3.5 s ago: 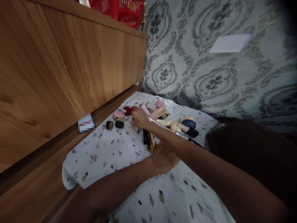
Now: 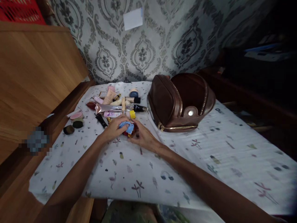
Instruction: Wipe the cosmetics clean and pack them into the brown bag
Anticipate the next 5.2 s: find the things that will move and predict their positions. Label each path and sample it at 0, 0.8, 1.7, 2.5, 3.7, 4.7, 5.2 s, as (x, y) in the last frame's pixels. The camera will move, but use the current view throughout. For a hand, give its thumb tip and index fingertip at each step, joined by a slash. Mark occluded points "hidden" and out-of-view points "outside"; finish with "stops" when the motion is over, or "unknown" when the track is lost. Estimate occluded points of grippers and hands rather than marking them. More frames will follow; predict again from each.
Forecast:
blue cloth: (127, 126) (124, 126) (128, 135) (131, 134) (181, 134) (186, 138) (181, 137)
red and amber perfume bottle: (133, 131) (132, 127) (141, 122) (142, 127) (183, 89) (183, 93) (183, 95)
brown leather bag: (180, 103) (180, 103) (180, 103) (180, 103) (174, 104) stops
left hand: (128, 125)/(130, 126) (127, 117)/(129, 125) (133, 119)/(136, 131) (137, 126)/(136, 123) (183, 123)/(182, 108) (182, 131)/(184, 122) (179, 129)/(181, 118)
right hand: (128, 138)/(129, 119) (133, 131)/(136, 123) (136, 128)/(141, 119) (136, 132)/(138, 122) (175, 95)/(179, 87) unknown

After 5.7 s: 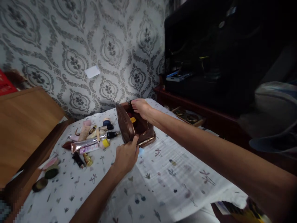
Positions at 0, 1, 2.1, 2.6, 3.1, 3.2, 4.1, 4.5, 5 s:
blue cloth: (141, 152) (108, 154) (109, 156) (109, 154) (103, 154) (101, 153) (108, 142) (108, 146) (107, 152)
black bottle with silver cap: (112, 134) (109, 134) (107, 132) (112, 135) (112, 142) (112, 142) (115, 138) (112, 141) (112, 142)
left hand: (136, 146)/(137, 137) (106, 155)/(107, 153) (110, 159)/(108, 156) (107, 157)/(108, 157) (102, 154)/(105, 153) (101, 153)/(103, 152) (108, 145)/(109, 139) (106, 147)/(109, 140) (112, 150)/(110, 142)
right hand: (129, 101)/(132, 102) (109, 136)/(109, 132) (107, 136)/(106, 132) (106, 140)/(109, 133) (109, 144)/(109, 137) (110, 144)/(109, 137) (110, 138)/(111, 138) (110, 138)/(111, 140) (109, 138)/(109, 142)

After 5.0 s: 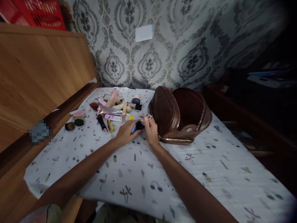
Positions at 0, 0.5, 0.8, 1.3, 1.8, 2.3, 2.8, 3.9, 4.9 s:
blue cloth: (134, 129) (131, 132) (136, 128) (131, 131) (131, 133) (131, 131) (125, 129) (126, 133) (160, 123)
black bottle with silver cap: (142, 123) (142, 125) (144, 127) (141, 128) (142, 129) (142, 129) (140, 124) (140, 125) (204, 102)
left hand: (140, 130)/(140, 121) (134, 134)/(137, 126) (135, 134)/(141, 126) (132, 135)/(136, 129) (139, 139)/(140, 130) (138, 135)/(137, 129) (135, 132)/(133, 123) (132, 128)/(131, 124) (173, 115)/(164, 107)
right hand: (145, 118)/(140, 121) (144, 120)/(151, 113) (147, 124)/(150, 119) (148, 124)/(149, 120) (151, 123)/(151, 118) (149, 123)/(153, 124) (153, 122)/(155, 120) (151, 122)/(154, 122) (233, 94)/(222, 93)

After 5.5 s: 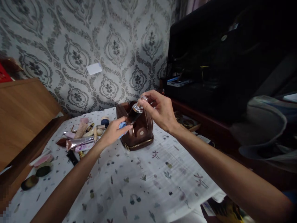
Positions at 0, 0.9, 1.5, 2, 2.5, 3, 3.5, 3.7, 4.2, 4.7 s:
blue cloth: (123, 126) (123, 126) hidden hidden (131, 125) (131, 124) (131, 124) (131, 125) (131, 125) (133, 122)
left hand: (132, 125)/(133, 122) (129, 126)/(130, 122) (133, 118)/(133, 118) unknown
right hand: (138, 101)/(141, 101) (130, 103)/(132, 102) (131, 105)/(131, 103) (133, 106)/(132, 103) (133, 106)/(132, 103) (133, 107)/(132, 105) stops

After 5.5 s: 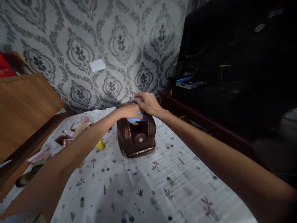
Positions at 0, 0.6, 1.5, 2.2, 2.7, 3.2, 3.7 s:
blue cloth: (137, 119) (97, 146) (90, 152) (94, 156) stops
left hand: (140, 119)/(139, 117) (99, 146)/(99, 146) (89, 155)/(93, 145) (97, 157)/(98, 147) (96, 153)/(99, 149) (94, 151)/(96, 147) (100, 158)/(99, 146)
right hand: (136, 99)/(134, 99) (121, 161)/(125, 166) (100, 149)/(100, 141) (98, 151)/(99, 148) (99, 151)/(98, 148) (96, 152)/(97, 146) (98, 149)/(98, 146)

